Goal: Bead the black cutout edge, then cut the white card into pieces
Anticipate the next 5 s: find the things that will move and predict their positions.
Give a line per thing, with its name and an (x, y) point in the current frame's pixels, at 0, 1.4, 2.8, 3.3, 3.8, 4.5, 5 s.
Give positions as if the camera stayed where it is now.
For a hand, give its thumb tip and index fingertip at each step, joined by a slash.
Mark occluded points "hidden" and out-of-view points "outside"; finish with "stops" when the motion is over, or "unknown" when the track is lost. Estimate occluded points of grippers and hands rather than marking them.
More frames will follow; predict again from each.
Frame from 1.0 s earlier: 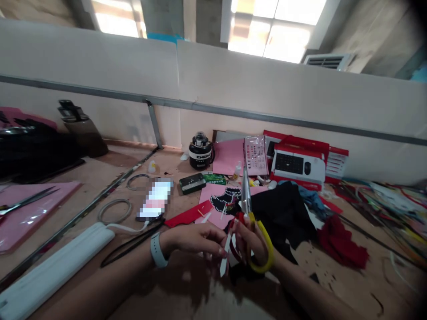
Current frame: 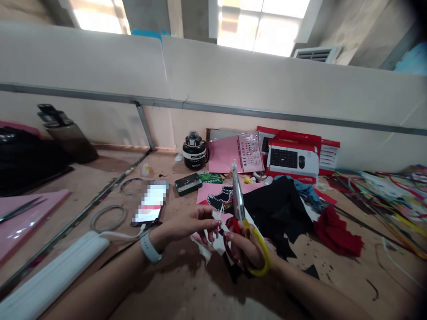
narrow white card strip: (221, 223) (198, 191) (197, 194) (202, 197) (188, 208) (210, 232) hidden
left hand: (221, 223)/(216, 227) (199, 198)/(202, 202) (198, 200)/(201, 205) (205, 209)/(205, 214) (189, 210)/(183, 212) (212, 243)/(214, 235) unknown

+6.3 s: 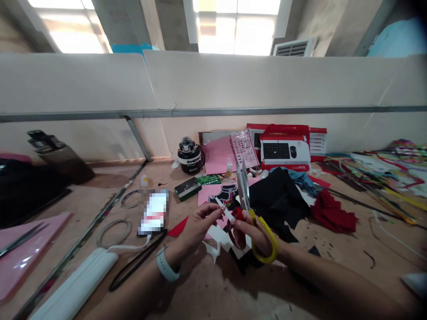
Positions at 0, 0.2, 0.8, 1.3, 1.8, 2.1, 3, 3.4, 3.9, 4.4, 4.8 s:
scissors with yellow and red handles: (248, 213) (253, 209) (258, 206) (253, 207) (256, 219) (245, 218) (231, 233) (232, 231) stops
narrow white card strip: (224, 210) (225, 212) (226, 216) (224, 216) (224, 213) (215, 206) (195, 194) stops
left hand: (224, 211)/(223, 213) (223, 211)/(222, 213) (224, 222)/(224, 225) (226, 219)/(226, 224) (228, 216)/(228, 226) (219, 212)/(221, 221) (198, 200)/(205, 206) stops
right hand: (234, 219)/(237, 236) (237, 215)/(236, 224) (240, 211)/(239, 217) (237, 215)/(236, 219) (236, 220)/(237, 227) (236, 224)/(235, 232) (233, 249)/(232, 253) (229, 248)/(235, 251) (231, 245)/(236, 249) unknown

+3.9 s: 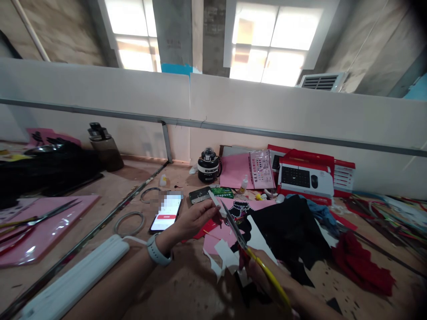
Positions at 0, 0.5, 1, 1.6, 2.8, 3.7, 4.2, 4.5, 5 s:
scissors with yellow and red handles: (246, 250) (246, 249) (245, 248) (245, 249) (244, 248) (244, 248) (244, 248) (245, 249) (262, 237)
narrow white card strip: (217, 204) (217, 203) (216, 202) (216, 203) (218, 208) (221, 211) (220, 210) (221, 211) (229, 218)
left hand: (218, 209)/(220, 217) (218, 208)/(221, 217) (218, 208)/(221, 217) (218, 208)/(220, 218) (221, 214)/(221, 222) (225, 221)/(225, 233) (223, 220)/(224, 232) (222, 220)/(222, 231) (236, 227)/(234, 240)

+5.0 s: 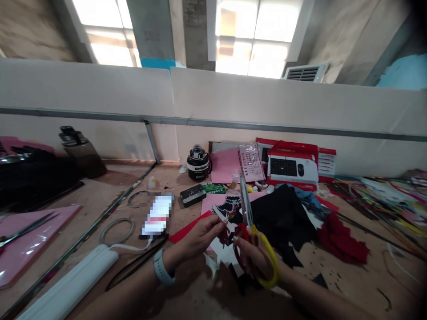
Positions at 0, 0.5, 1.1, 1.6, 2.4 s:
scissors with yellow and red handles: (251, 229) (260, 223) (258, 222) (243, 221) (244, 230)
narrow white card strip: (220, 214) (235, 234) (236, 256) (215, 223) (207, 221)
left hand: (226, 223)/(225, 235) (230, 230)/(229, 247) (240, 246)/(237, 251) (220, 218)/(217, 222) (211, 216)/(211, 214)
right hand: (236, 238)/(237, 250) (243, 236)/(246, 245) (240, 230)/(244, 235) (244, 229)/(249, 230) (217, 258)/(220, 241)

